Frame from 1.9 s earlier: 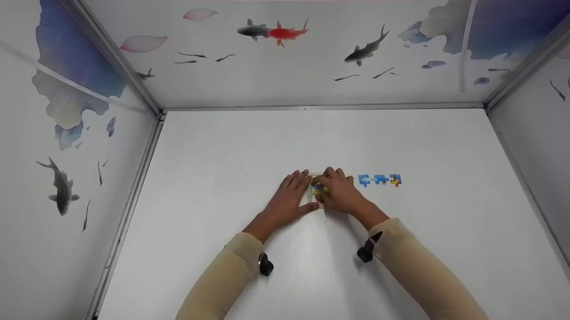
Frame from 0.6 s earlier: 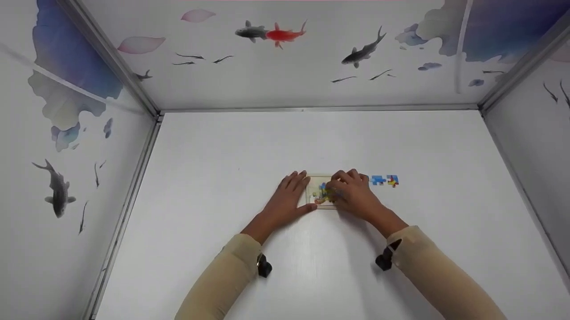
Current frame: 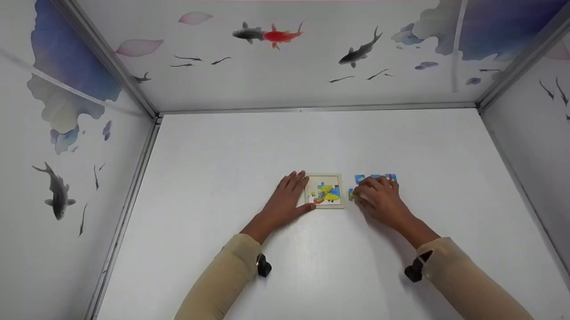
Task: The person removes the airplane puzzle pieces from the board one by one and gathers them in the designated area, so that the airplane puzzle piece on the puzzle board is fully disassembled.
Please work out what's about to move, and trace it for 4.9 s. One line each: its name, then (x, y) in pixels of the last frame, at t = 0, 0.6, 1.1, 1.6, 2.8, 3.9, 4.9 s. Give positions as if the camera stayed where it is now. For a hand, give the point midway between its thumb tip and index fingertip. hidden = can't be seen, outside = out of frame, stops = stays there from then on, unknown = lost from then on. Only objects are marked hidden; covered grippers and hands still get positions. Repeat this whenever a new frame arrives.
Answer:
blue and green puzzle piece: (353, 194) (361, 196) (361, 195) (360, 194) hidden hidden (365, 195)
right hand: (359, 198) (367, 200) (366, 200) (367, 201) (340, 195) (325, 191) (325, 189)

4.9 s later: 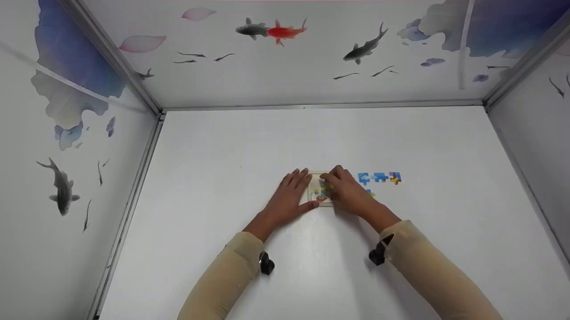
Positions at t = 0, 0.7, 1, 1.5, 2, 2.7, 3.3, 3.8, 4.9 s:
yellow-green cross-shaped puzzle piece: (326, 188) (325, 190) (326, 189) (337, 188) (364, 187) (380, 192) stops
right hand: (328, 187) (325, 193) (326, 194) (338, 194) (364, 197) (382, 200) (382, 200) (383, 199) (347, 192)

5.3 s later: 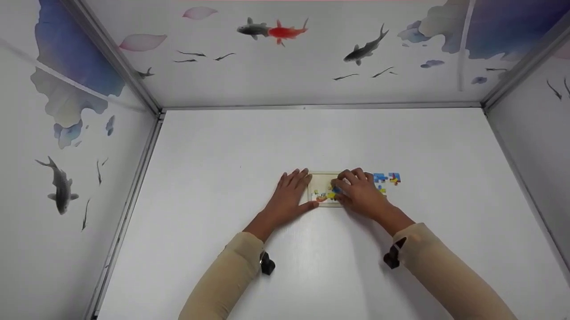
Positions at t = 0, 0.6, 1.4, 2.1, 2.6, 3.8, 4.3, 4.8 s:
blue and yellow puzzle piece with red spot: (337, 188) (337, 188) (336, 188) (353, 189) (376, 190) (394, 192) stops
right hand: (337, 191) (337, 191) (339, 190) (358, 193) (380, 194) (400, 197) stops

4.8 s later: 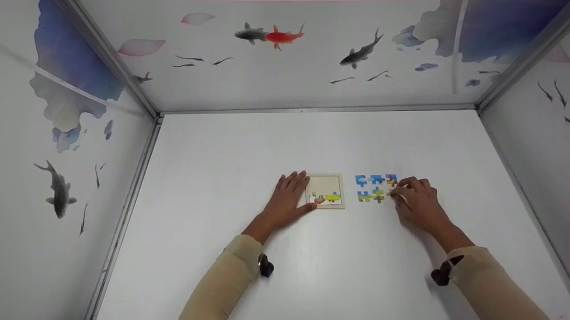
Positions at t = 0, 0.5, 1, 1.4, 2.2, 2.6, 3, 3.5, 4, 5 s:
white corner puzzle piece with red mark: (314, 198) (314, 198) (314, 198) (314, 198) (315, 199) (315, 199) (315, 198) (316, 198) (333, 198) (363, 212)
right hand: (396, 197) (364, 194) (326, 198) (318, 199) (317, 198) (317, 199) (316, 200) (317, 200) (336, 202) (367, 217)

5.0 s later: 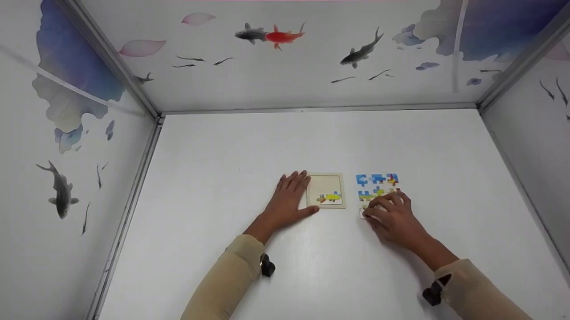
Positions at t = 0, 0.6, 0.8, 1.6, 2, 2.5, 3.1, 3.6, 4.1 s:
white, orange and yellow puzzle piece: (324, 199) (324, 199) (324, 199) (325, 199) (325, 199) (325, 199) (324, 199) (326, 199) (342, 200)
right hand: (368, 217) (369, 218) (363, 216) (326, 200) (325, 201) (324, 201) (325, 201) (326, 199) (344, 204)

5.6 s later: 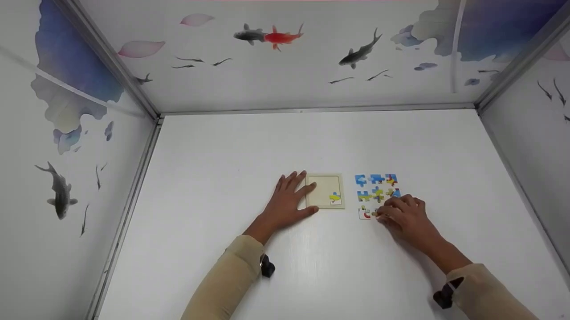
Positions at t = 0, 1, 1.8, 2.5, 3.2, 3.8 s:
right hand: (381, 218) (382, 217) (375, 213) (340, 200) stops

